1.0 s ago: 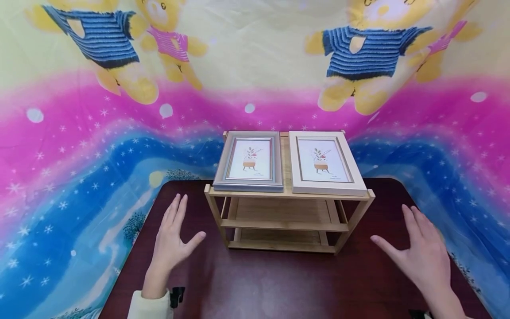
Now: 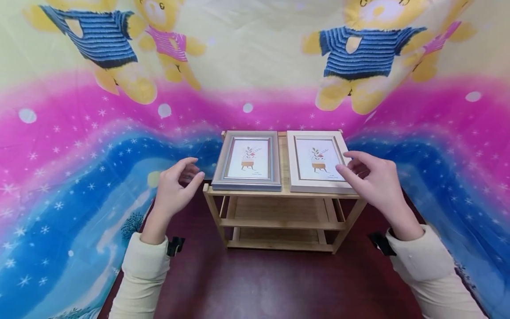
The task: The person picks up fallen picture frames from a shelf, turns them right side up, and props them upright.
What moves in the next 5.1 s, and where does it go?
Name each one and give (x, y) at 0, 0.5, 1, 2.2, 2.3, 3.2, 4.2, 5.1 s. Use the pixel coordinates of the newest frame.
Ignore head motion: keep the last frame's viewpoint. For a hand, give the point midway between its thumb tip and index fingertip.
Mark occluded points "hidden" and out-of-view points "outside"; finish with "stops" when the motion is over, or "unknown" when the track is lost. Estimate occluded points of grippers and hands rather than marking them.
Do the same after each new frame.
gray picture frame: (249, 160) (249, 160) (249, 160) (249, 159) (248, 159) (247, 154) (246, 142) (248, 134)
left hand: (203, 168) (213, 153) (220, 146) (226, 150) (226, 151) (222, 145) (219, 136) (217, 131)
right hand: (343, 162) (315, 148) (290, 148) (280, 163) (281, 163) (275, 154) (277, 148) (281, 144)

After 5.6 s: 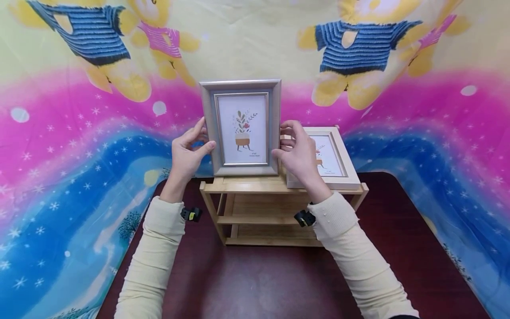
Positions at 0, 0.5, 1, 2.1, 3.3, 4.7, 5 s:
left hand: (211, 129) (210, 129) (210, 129) (209, 137) (220, 140) (239, 143) (243, 143)
right hand: (279, 139) (280, 111) (279, 83) (254, 89) (250, 93) (242, 99) (242, 101)

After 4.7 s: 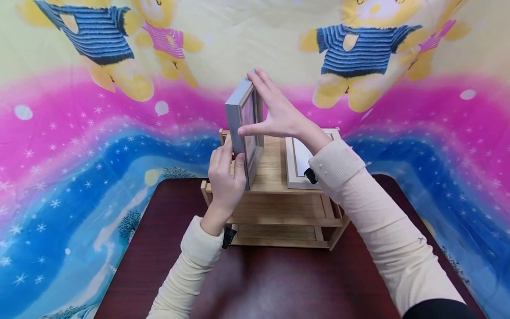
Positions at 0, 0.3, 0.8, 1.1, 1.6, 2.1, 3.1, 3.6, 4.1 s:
left hand: (241, 142) (245, 143) (242, 147) (242, 146) (242, 145) (232, 146) (230, 145) (228, 146) (244, 152)
right hand: (245, 100) (244, 101) (248, 103) (250, 102) (248, 101) (237, 102) (235, 110) (233, 111) (239, 104)

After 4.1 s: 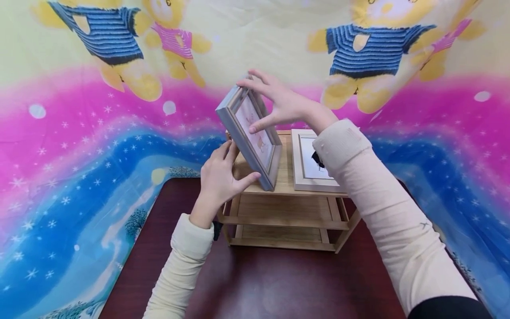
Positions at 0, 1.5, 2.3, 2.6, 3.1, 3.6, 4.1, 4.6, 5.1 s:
left hand: (250, 153) (247, 155) (240, 150) (235, 150) (234, 153) (232, 151) (226, 149) (221, 149) (215, 148)
right hand: (246, 105) (255, 101) (268, 99) (270, 99) (274, 99) (281, 96) (282, 100) (285, 104) (310, 102)

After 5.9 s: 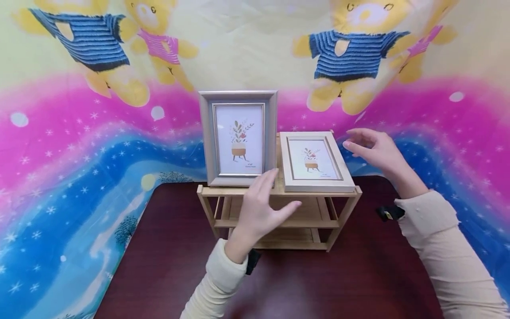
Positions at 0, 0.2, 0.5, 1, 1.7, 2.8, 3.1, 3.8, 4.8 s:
cream picture frame: (314, 161) (314, 161) (314, 161) (315, 161) (319, 152) (325, 138) (330, 137) (333, 135) (338, 136)
left hand: (292, 186) (303, 183) (308, 179) (304, 173) (307, 172) (307, 168) (306, 165) (305, 167) (310, 178)
right hand: (348, 138) (348, 141) (341, 145) (337, 147) (345, 136) (359, 123) (364, 121) (364, 117) (362, 112)

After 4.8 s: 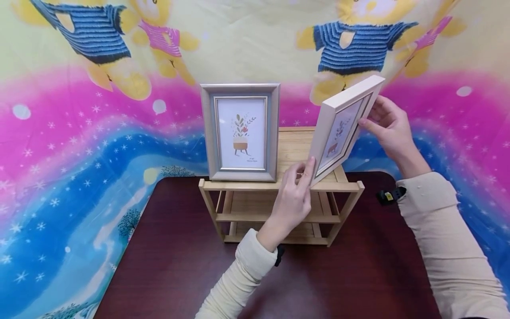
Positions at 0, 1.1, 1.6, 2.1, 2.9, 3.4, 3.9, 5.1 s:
cream picture frame: (341, 130) (339, 130) (337, 130) (335, 131) (337, 131) (335, 131) (334, 131) (331, 135)
left hand: (312, 172) (319, 158) (324, 161) (327, 162) (327, 161) (321, 161) (305, 153) (313, 159)
right hand: (366, 106) (374, 81) (365, 80) (356, 100) (348, 107) (344, 105) (342, 106) (329, 111)

